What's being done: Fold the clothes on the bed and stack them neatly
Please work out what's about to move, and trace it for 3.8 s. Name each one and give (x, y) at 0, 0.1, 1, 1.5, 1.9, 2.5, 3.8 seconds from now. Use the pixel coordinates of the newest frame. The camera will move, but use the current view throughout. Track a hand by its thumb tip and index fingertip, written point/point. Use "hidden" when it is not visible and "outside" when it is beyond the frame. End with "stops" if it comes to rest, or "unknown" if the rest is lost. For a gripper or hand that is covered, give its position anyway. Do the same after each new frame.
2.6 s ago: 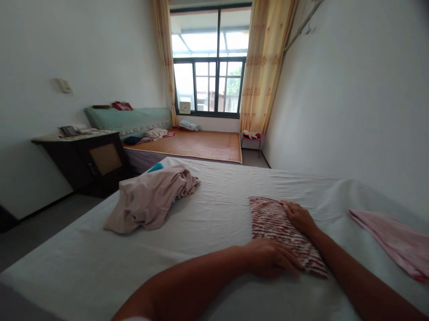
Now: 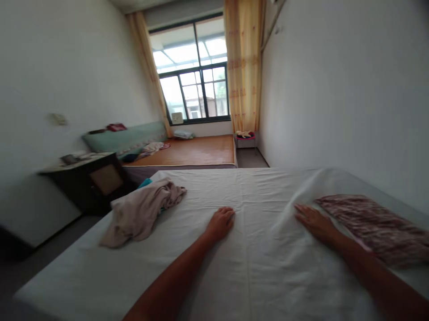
beige-pink buttoned shirt: (143, 210) (143, 210) (167, 192) (248, 176) (244, 206) (245, 225) (250, 215)
left hand: (232, 220)/(236, 214) (231, 223)/(236, 217) (177, 159)/(173, 164) (201, 160)/(202, 162) (209, 208)/(211, 202) (187, 225)/(196, 224) (224, 231)/(231, 229)
right hand: (299, 215)/(296, 206) (295, 218)/(291, 208) (300, 217)/(294, 209) (309, 214)/(303, 211) (295, 207)/(296, 200) (316, 192)/(315, 190) (309, 212)/(309, 218)

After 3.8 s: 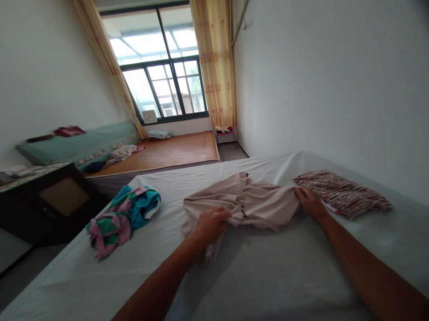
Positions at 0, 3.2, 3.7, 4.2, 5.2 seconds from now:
beige-pink buttoned shirt: (243, 203) (241, 199) (238, 198) (240, 212) (240, 211)
left hand: (223, 222)/(229, 219) (177, 206)/(171, 215) (172, 211)/(167, 215) (166, 223)/(166, 228) (181, 202)/(181, 205)

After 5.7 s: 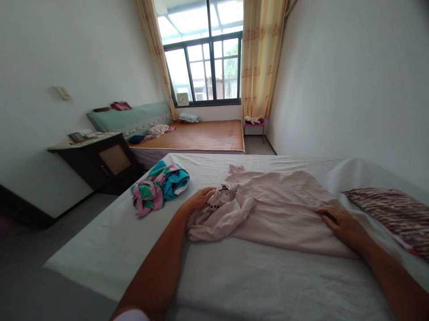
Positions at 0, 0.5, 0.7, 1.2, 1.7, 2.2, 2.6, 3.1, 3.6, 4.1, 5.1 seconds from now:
beige-pink buttoned shirt: (269, 213) (267, 212) (268, 211) (277, 212) (275, 207) (270, 212) (270, 214) (252, 206) (241, 207) (245, 204) (255, 203)
left hand: (216, 193)/(218, 194) (205, 195)/(206, 193) (203, 190)/(204, 186) (228, 213)/(239, 211) (232, 223)/(243, 226) (229, 224)/(241, 228) (226, 223)/(232, 206) (203, 192)/(204, 193) (193, 187)/(195, 190) (205, 216)/(208, 195) (214, 216)/(213, 214)
right hand: (322, 217)/(316, 212) (322, 217)/(316, 212) (322, 217)/(316, 213) (323, 218)/(317, 213) (234, 186)/(230, 179) (278, 175)/(275, 174) (280, 221)/(270, 209) (253, 153)/(255, 150) (211, 170)/(214, 174) (212, 192)/(212, 186) (270, 198)/(268, 196)

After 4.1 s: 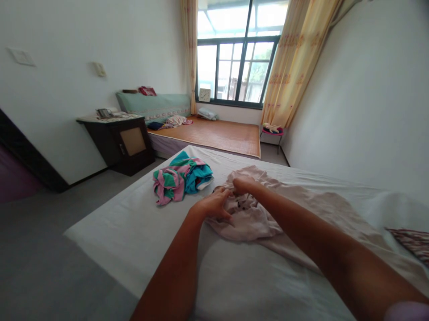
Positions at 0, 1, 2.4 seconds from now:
beige-pink buttoned shirt: (275, 217) (291, 218) (308, 224)
left hand: (230, 220)/(234, 197) (241, 222)/(239, 219) (239, 216)/(246, 210)
right hand: (235, 195)/(235, 188) (308, 216)/(302, 213) (314, 229)/(305, 224)

